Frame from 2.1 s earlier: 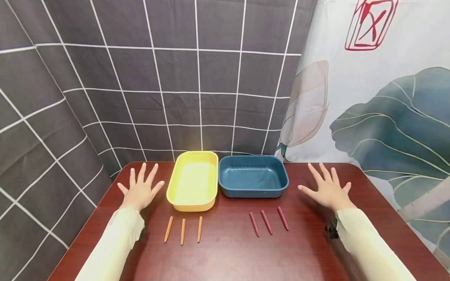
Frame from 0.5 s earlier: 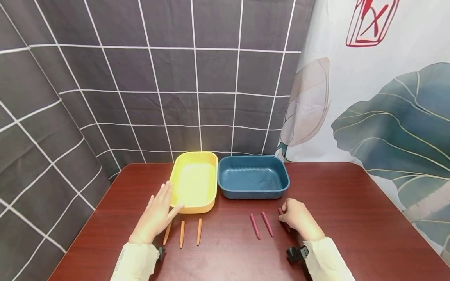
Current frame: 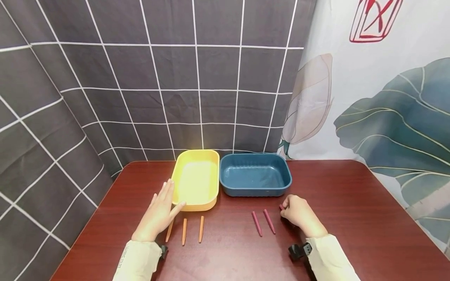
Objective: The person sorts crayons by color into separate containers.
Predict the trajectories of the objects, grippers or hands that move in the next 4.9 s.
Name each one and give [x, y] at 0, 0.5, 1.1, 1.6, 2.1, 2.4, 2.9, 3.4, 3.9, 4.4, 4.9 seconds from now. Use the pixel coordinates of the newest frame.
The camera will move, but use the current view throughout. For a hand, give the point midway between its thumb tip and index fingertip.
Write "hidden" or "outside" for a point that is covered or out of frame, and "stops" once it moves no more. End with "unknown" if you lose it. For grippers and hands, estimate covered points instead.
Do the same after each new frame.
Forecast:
dark red crayon: [283, 208] [281, 206] [275, 199] [264, 186] [251, 172] [244, 175] [237, 178] [230, 181] stops
right hand: [288, 213] [283, 206] [277, 193] [265, 180] [254, 167] [246, 171] [238, 177] [239, 173] [247, 171] [259, 185] [264, 201]

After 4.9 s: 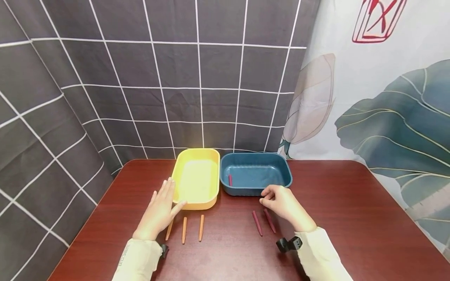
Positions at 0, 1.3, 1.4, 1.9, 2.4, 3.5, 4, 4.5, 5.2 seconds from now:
dark red crayon: [270, 221] [270, 219] [270, 219] [268, 209] [266, 205] [257, 186] [249, 172] [245, 176] [245, 179]
right hand: [265, 200] [274, 216] [274, 216] [272, 212] [267, 205] [258, 179] [252, 166] [247, 174] [252, 172]

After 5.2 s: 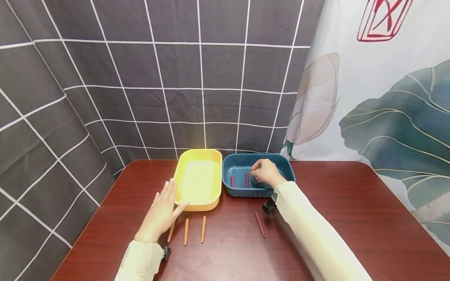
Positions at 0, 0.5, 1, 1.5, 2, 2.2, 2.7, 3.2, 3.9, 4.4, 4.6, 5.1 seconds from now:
dark red crayon: [260, 225] [260, 225] [260, 225] [260, 225] [260, 227] [260, 227] [259, 226] [258, 220] [255, 216] [257, 206] [259, 201] [263, 181]
right hand: [255, 173] [259, 171] [261, 187] [261, 207] [263, 217] [262, 221] [263, 222] [262, 220] [254, 212] [257, 201] [260, 196] [266, 176]

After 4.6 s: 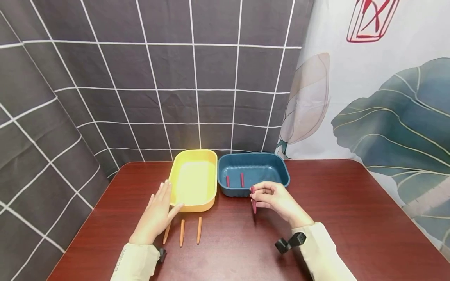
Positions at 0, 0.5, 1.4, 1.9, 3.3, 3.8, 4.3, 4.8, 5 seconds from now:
dark red crayon: [254, 200] [258, 181] stops
right hand: [255, 195] [261, 175] [259, 173] [264, 175] [282, 177] [283, 178] unknown

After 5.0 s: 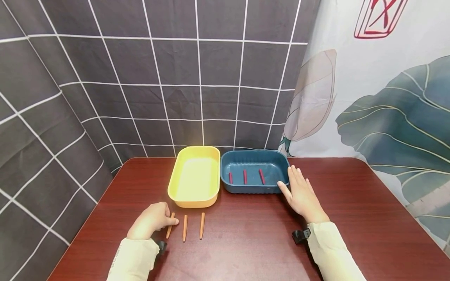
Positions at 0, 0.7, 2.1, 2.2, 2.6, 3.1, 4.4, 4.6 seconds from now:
orange crayon: [170, 226] [165, 222] [203, 181] [205, 180] [210, 180] [213, 188] stops
left hand: [174, 223] [171, 219] [204, 175] [207, 173] [213, 175] [217, 186] [203, 200] [199, 205]

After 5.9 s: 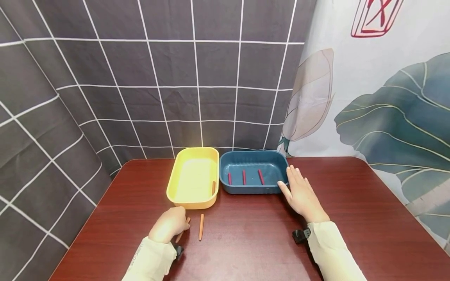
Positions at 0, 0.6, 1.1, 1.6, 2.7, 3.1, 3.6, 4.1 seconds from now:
orange crayon: [184, 229] [187, 223] [193, 220] [198, 205] [201, 184] [204, 188] stops
left hand: [186, 229] [187, 227] [197, 216] [202, 200] [205, 181] [208, 187] [204, 189] [201, 181]

